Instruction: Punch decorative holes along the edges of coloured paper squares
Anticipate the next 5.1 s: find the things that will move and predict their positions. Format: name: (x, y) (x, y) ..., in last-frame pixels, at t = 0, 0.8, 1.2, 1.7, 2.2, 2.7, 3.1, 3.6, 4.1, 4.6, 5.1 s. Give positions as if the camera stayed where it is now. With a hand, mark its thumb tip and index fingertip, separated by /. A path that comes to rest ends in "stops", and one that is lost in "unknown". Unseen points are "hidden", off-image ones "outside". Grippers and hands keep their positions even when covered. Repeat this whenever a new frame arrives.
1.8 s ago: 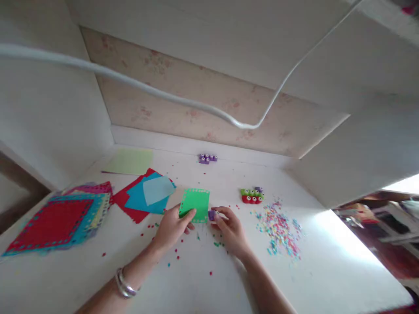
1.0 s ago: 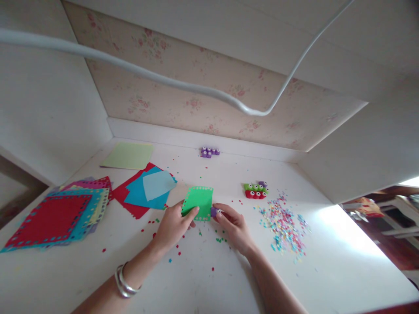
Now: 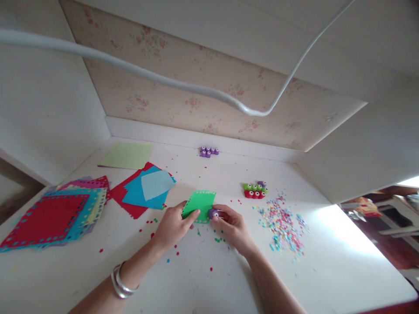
bright green paper square: (200, 206) (196, 214) stops
small purple craft punch: (213, 214) (208, 222) (209, 222) (208, 224) (208, 224) (208, 224) (209, 224) (222, 228) (234, 210) (259, 180) hidden
left hand: (199, 209)/(197, 213) (194, 214)/(188, 195) (197, 225)/(199, 216) (196, 226)/(197, 220) (197, 226)/(197, 221) (196, 226)/(197, 221) (202, 227)/(203, 218) (198, 227)/(199, 219) stops
right hand: (213, 219)/(212, 209) (217, 215)/(213, 211) (210, 220)/(208, 220) (209, 221)/(215, 223) (208, 222)/(224, 227) (207, 223)/(225, 226) (207, 223)/(225, 228) (223, 221)/(231, 228) (238, 213)/(233, 207) (260, 178)/(258, 177) unknown

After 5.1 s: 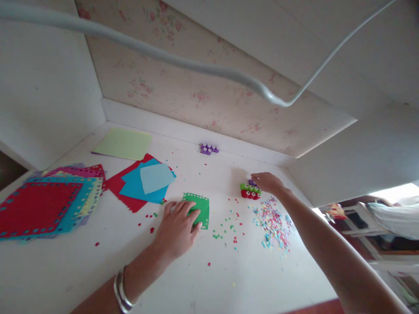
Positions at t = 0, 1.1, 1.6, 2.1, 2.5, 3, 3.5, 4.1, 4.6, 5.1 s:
bright green paper square: (198, 209) (193, 205) (195, 198) (196, 200) (196, 201) (198, 203) (199, 204) (200, 205) (198, 209) (197, 209)
small purple craft punch: (208, 152) (211, 163) (215, 206) (213, 210) (213, 210) (210, 213) (212, 213) (210, 214) (206, 218) (205, 220)
left hand: (198, 221)/(201, 213) (188, 211)/(190, 203) (198, 205)/(195, 204) (199, 206)/(195, 205) (198, 206)/(194, 205) (197, 208)/(195, 208) (196, 208)/(196, 207) (197, 211)/(196, 208) (197, 215)/(194, 194) (200, 227)/(199, 210)

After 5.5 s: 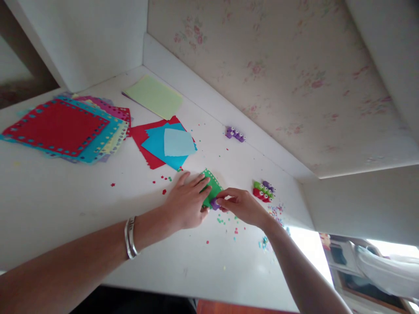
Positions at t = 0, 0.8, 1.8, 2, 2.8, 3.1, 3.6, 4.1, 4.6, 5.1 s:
small purple craft punch: (216, 203) (216, 203) (251, 196) (273, 182) hidden hidden (262, 181) stops
small purple craft punch: (228, 134) (228, 134) (228, 134) (228, 134) (228, 134) (230, 134) (236, 165) (226, 192) (224, 194) (220, 203)
left hand: (210, 206)/(212, 190) (210, 205)/(214, 189) (205, 189)/(210, 180) (206, 189)/(210, 180) (203, 186)/(208, 173) (197, 186)/(208, 167) (206, 181)/(207, 181) (216, 181)/(210, 180) (215, 182)/(211, 180) (211, 189)/(214, 172)
right hand: (219, 201)/(216, 203) (217, 203)/(222, 202) (256, 201)/(251, 193) (276, 184)/(272, 180) (245, 152)/(242, 144) (229, 137)/(230, 132) (239, 167)/(237, 164) (230, 197)/(228, 190) (227, 198)/(225, 192) (228, 197)/(222, 193)

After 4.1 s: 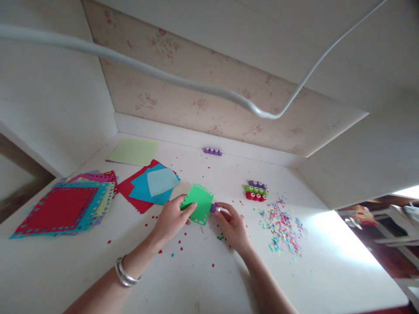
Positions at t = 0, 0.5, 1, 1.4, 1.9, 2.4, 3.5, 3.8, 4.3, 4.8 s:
bright green paper square: (198, 203) (200, 205) (201, 210) stops
small purple craft punch: (215, 208) (212, 211) (210, 220) (209, 220) (208, 221) (208, 221) (210, 223) (210, 223) (211, 221) (214, 217)
left hand: (197, 203)/(194, 204) (197, 204)/(196, 203) (198, 211)/(195, 195) (202, 226)/(202, 211) (201, 227)/(201, 212) (200, 225)/(201, 211) (199, 227)/(201, 213) (198, 227)/(201, 213) (199, 224)/(201, 210) (197, 212)/(197, 201)
right hand: (216, 212)/(216, 206) (214, 214)/(212, 208) (214, 212)/(210, 211) (211, 218)/(207, 219) (208, 219)/(207, 218) (209, 219)/(208, 218) (209, 222)/(210, 219) (210, 221)/(210, 219) (214, 207)/(212, 207) (212, 223)/(210, 211)

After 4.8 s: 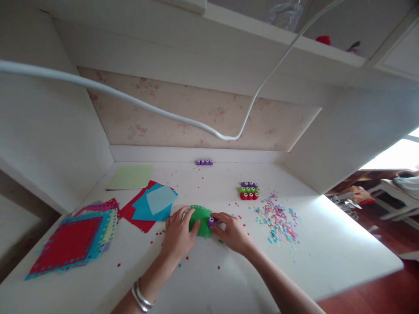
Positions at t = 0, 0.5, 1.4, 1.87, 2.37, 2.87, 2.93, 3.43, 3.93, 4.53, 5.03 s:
bright green paper square: (200, 220) (197, 208) (198, 206) (192, 201) (193, 203) (196, 208) (196, 208) (196, 207) (198, 210) (188, 199) (191, 202)
small purple craft punch: (212, 222) (210, 212) (210, 218) (211, 216) (242, 187) (240, 183) stops
small purple craft punch: (211, 162) (211, 162) (211, 162) (211, 162) (211, 162) (211, 162) (211, 162) (211, 162) (213, 168) (212, 207) (207, 212)
left hand: (196, 220)/(195, 210) (189, 207)/(185, 203) (206, 217)/(206, 218) (195, 209)/(195, 217) (196, 211)/(193, 212) (197, 215)/(193, 213) (197, 215)/(193, 212) (197, 216)/(195, 213) (194, 216)/(192, 208) (192, 207)/(190, 204) (198, 210)/(198, 207)
right hand: (211, 228)/(208, 217) (210, 215)/(212, 211) (210, 223)/(209, 214) (213, 220)/(210, 212) (243, 191)/(240, 185) (245, 183)/(237, 185) (247, 183)/(237, 186) (225, 171)/(218, 167) (210, 168)/(211, 165) (214, 208)/(213, 202) (210, 212)/(208, 208)

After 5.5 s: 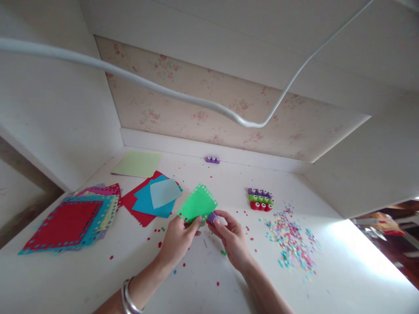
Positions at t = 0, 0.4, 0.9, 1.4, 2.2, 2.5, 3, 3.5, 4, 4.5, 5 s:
bright green paper square: (198, 204) (199, 205) (205, 215) (203, 224) stops
small purple craft punch: (213, 217) (212, 219) (213, 232) (214, 231) (213, 227) stops
left hand: (204, 216)/(205, 213) (205, 219)/(206, 218) (209, 229)/(206, 229) (206, 231)/(205, 222) (205, 238)/(207, 221) stops
right hand: (216, 220)/(214, 213) (217, 220)/(214, 214) (213, 226)/(212, 224) (218, 235)/(212, 227) (218, 229)/(213, 221) (214, 219)/(216, 221) (213, 227)/(222, 228) stops

